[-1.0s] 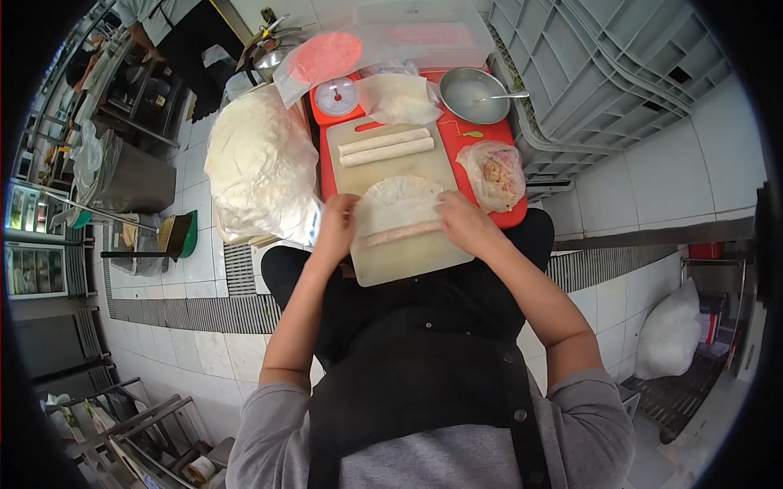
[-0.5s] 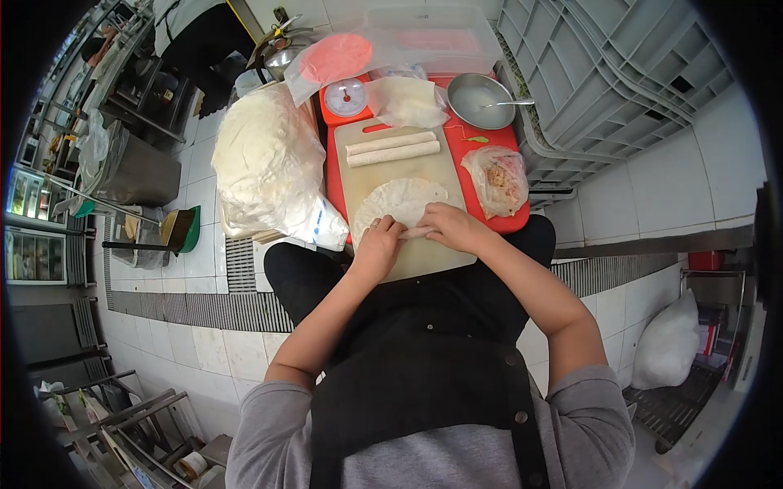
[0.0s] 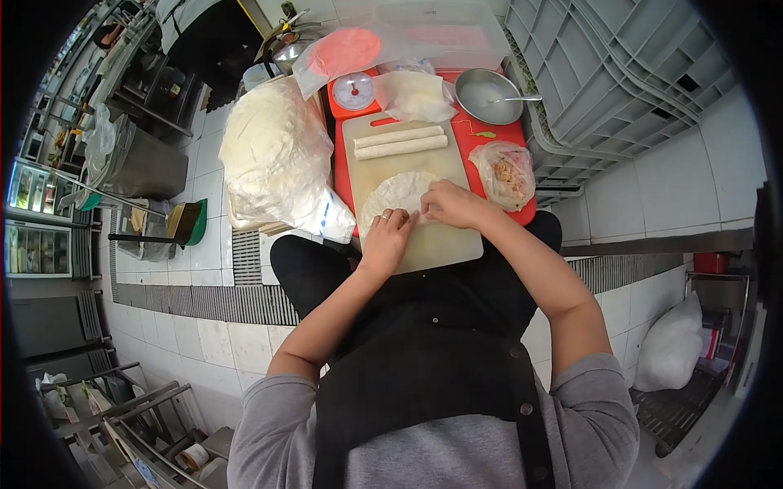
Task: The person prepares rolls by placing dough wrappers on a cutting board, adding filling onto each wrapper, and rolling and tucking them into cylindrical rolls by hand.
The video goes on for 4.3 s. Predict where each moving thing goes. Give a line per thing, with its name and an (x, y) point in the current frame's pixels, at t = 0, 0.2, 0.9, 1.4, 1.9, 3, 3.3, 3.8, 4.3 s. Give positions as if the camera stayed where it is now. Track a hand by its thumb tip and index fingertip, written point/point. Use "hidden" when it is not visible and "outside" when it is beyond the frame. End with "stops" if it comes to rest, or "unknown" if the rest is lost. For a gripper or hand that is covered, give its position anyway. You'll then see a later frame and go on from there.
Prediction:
thin dough wrapper with pink filling: (407, 205) (408, 204) (410, 196) (405, 192) (404, 189) (399, 175) (403, 179) (402, 202) (364, 190)
left hand: (405, 234)/(416, 213) (404, 232)/(415, 211) (398, 217)/(407, 200) (402, 208)/(403, 193) (399, 204)/(400, 189) (393, 184)/(395, 166) (392, 188)/(395, 172) (441, 210)/(435, 192) (388, 170)/(381, 173)
right hand: (427, 219)/(427, 209) (421, 226)/(422, 217) (418, 209)/(420, 205) (420, 205)/(414, 196) (418, 196)/(412, 186) (412, 174)/(407, 170) (426, 180)/(417, 174) (441, 203)/(434, 173) (444, 132)/(449, 136)

